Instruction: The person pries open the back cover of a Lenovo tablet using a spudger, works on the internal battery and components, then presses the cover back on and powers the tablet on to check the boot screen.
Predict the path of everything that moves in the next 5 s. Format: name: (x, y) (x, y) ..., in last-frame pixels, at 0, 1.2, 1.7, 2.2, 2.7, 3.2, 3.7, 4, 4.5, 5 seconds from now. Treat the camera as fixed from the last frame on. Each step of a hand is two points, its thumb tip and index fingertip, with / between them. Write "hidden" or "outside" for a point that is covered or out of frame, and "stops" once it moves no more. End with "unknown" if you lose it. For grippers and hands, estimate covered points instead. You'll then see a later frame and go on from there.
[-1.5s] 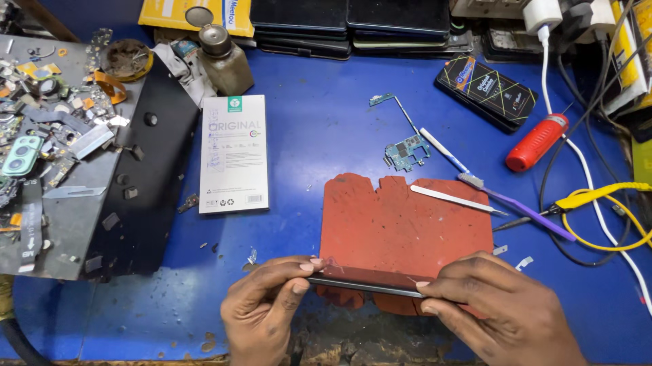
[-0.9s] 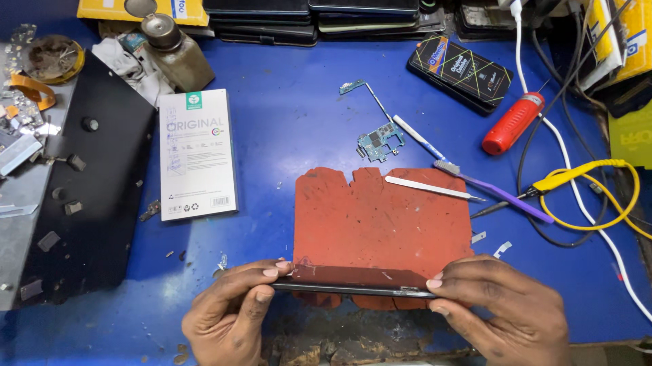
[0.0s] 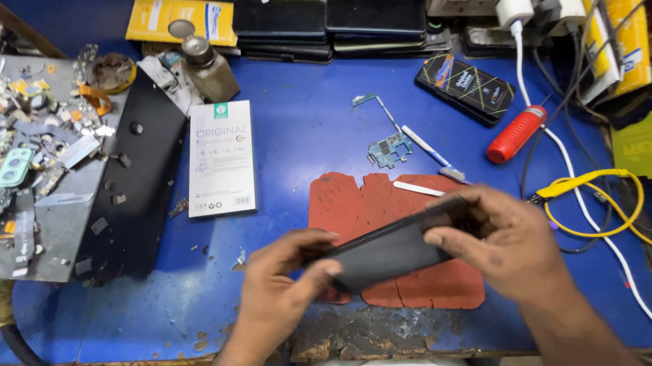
black Lenovo tablet: (392, 249) (419, 261) (369, 242) (360, 243) (362, 243) (413, 253) (414, 264) (414, 269) stops
silver metal tweezers: (428, 191) (428, 191) (428, 191) (428, 191) (428, 191) (428, 191) (428, 191) (428, 191) (542, 203) (518, 279)
left hand: (335, 263)/(335, 243) (366, 269)/(365, 247) (358, 251)/(360, 237) (359, 252)/(361, 237) (360, 254)/(361, 239) (359, 256)/(359, 239) (354, 260)/(360, 255) (352, 266)/(360, 260) (356, 262)/(364, 256) (357, 267)/(367, 262)
right hand: (430, 236)/(431, 207) (449, 277)/(442, 251) (413, 267)/(389, 238) (404, 271)/(373, 242) (402, 271)/(374, 244) (489, 231)/(508, 211) (516, 235)/(514, 219) (489, 214)/(486, 200) (527, 200)/(529, 178) (489, 286)/(495, 283)

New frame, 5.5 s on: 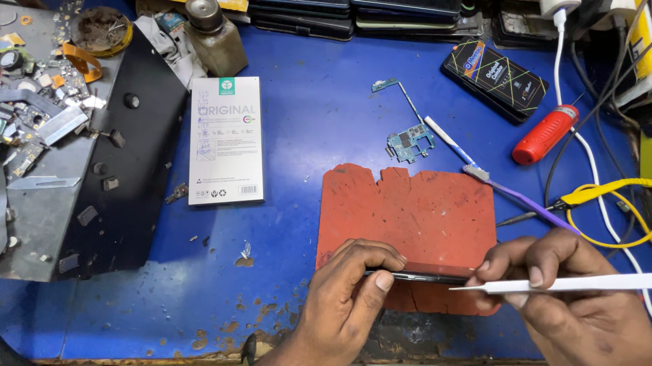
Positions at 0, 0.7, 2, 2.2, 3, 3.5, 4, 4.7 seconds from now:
black Lenovo tablet: (446, 276) (450, 276) (423, 276) (422, 275) (451, 275) (427, 272) (416, 273) (410, 284)
silver metal tweezers: (565, 284) (575, 287) (512, 329) (520, 322) (445, 326) (511, 318) (513, 313) (493, 248)
left hand: (387, 273)/(394, 268) (383, 271)/(390, 268) (386, 276)/(394, 269) (387, 275)/(395, 268) (386, 272)/(392, 266) (386, 272)/(392, 266) (385, 272)/(391, 266) (386, 287)/(390, 279)
right hand: (535, 298)/(538, 281) (525, 296)/(540, 278) (483, 325)/(506, 321) (484, 313)/(502, 310) (443, 338)/(456, 319) (478, 304)/(495, 304) (459, 299)/(483, 292) (470, 279)/(470, 264)

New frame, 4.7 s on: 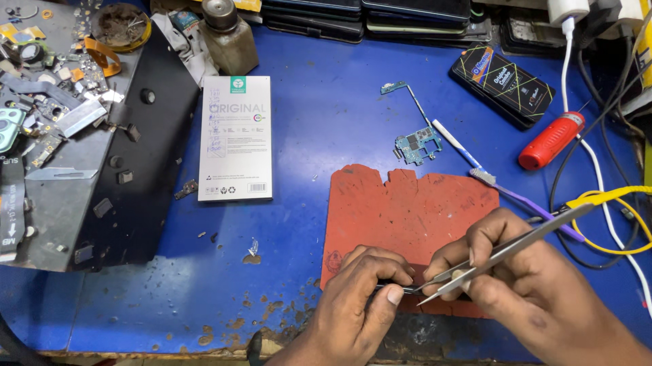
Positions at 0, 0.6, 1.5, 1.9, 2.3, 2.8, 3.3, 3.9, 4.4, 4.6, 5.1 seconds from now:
black Lenovo tablet: (420, 286) (435, 283) (463, 280) (447, 281) (430, 269) (424, 268) (424, 268) (448, 273) (419, 268) (416, 267) (453, 276)
silver metal tweezers: (504, 252) (537, 301) (495, 337) (541, 322) (510, 324) (536, 311) (540, 297) (539, 271) (537, 301) (472, 309) (463, 331)
left hand: (397, 288)/(400, 280) (397, 284)/(401, 280) (397, 281)/(402, 274) (397, 278)/(402, 273) (399, 262)/(401, 258) stops
right hand: (480, 283)/(480, 267) (494, 318)/(502, 302) (467, 317)/(485, 317) (501, 325)/(519, 308) (468, 307)/(489, 303) (471, 307)/(481, 296) (482, 302)/(488, 291) (490, 295)/(493, 279) (480, 310)/(474, 291) (476, 328)/(480, 314) (452, 324)/(443, 291)

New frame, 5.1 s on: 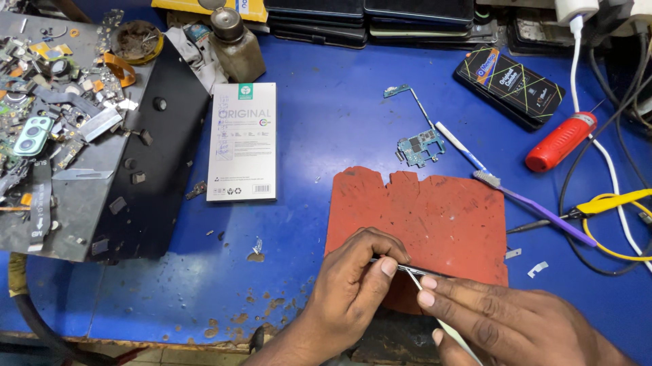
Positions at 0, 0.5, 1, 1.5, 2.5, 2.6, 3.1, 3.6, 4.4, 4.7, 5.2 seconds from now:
black Lenovo tablet: (443, 277) (459, 282) (460, 281) (403, 263) (454, 278) (453, 278) (456, 278) (454, 290) (412, 212) (407, 224) (407, 229)
silver metal tweezers: (452, 331) (418, 288) (420, 288) (426, 318) (511, 244) (497, 249) (506, 249) (637, 228) (489, 218) (483, 234) (479, 243)
left hand: (389, 262)/(395, 260) (389, 262)/(395, 260) (387, 260)/(393, 261) (388, 258)/(392, 253) (386, 259)/(392, 254) (388, 258)/(390, 255) (378, 251)/(392, 253) (402, 276)/(396, 264) (385, 158)/(383, 137) (378, 159)/(383, 150) (405, 176)/(404, 149)
right hand: (443, 325)/(432, 291) (438, 320)/(432, 297) (439, 322)/(437, 302) (411, 281)/(417, 262) (502, 239)/(499, 226) (490, 245)/(486, 230) (494, 242)/(487, 225) (580, 203)/(564, 193) (435, 226)/(444, 226) (424, 250)/(432, 236) (420, 264)/(421, 230)

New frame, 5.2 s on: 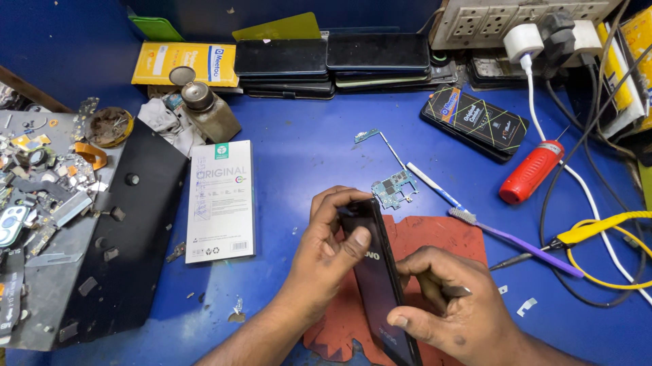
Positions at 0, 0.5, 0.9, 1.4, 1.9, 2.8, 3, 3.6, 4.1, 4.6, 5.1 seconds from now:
black Lenovo tablet: (379, 283) (378, 276) (375, 274) (370, 276) (372, 277) (404, 282) (404, 282) (378, 275) (401, 270) (402, 264) (417, 258)
silver metal tweezers: (454, 292) (452, 290) (455, 289) (474, 277) (485, 277) (527, 268) (516, 265) (525, 261) (466, 326) (457, 322) (462, 315)
left hand: (368, 232)/(369, 200) (396, 281)/(371, 188) (390, 287)/(373, 191) (396, 290)/(367, 191) (391, 291)/(361, 192) (407, 284)/(350, 208) (407, 288)/(351, 210) (397, 288)/(334, 219) (402, 280)/(339, 220) (399, 274)/(348, 222) (397, 267)/(366, 220)
right hand: (396, 319)/(396, 280) (394, 322)/(397, 280) (396, 320)/(396, 276) (417, 289)/(406, 263) (425, 279)/(407, 260) (566, 238)/(462, 261) (551, 246)/(463, 250) (479, 251)/(449, 231) (417, 300)/(419, 261) (422, 294)/(420, 258) (432, 278)/(433, 251)

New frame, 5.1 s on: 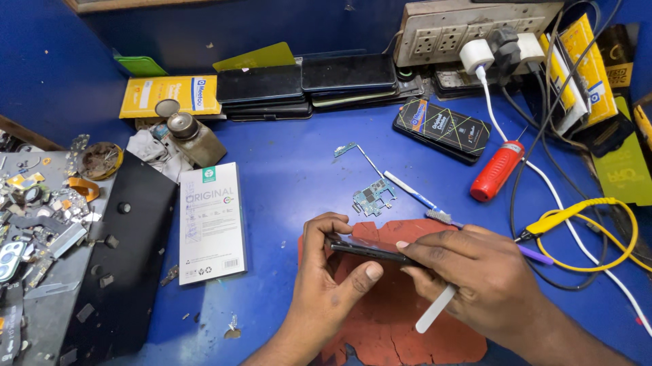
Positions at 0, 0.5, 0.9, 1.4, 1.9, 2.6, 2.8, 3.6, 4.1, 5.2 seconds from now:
black Lenovo tablet: (395, 257) (383, 264) (378, 260) (379, 261) (378, 261) (377, 260) (377, 260) (374, 265) stops
left hand: (378, 267)/(347, 227) (366, 267)/(332, 228) (370, 264)/(327, 219) (357, 262)/(327, 219) (356, 259)/(328, 222) (355, 258)/(327, 223) (355, 258)/(327, 222) (335, 254)/(326, 224) (339, 254)/(329, 227) (343, 259)/(330, 224)
right hand: (410, 274)/(408, 249) (396, 285)/(397, 258) stops

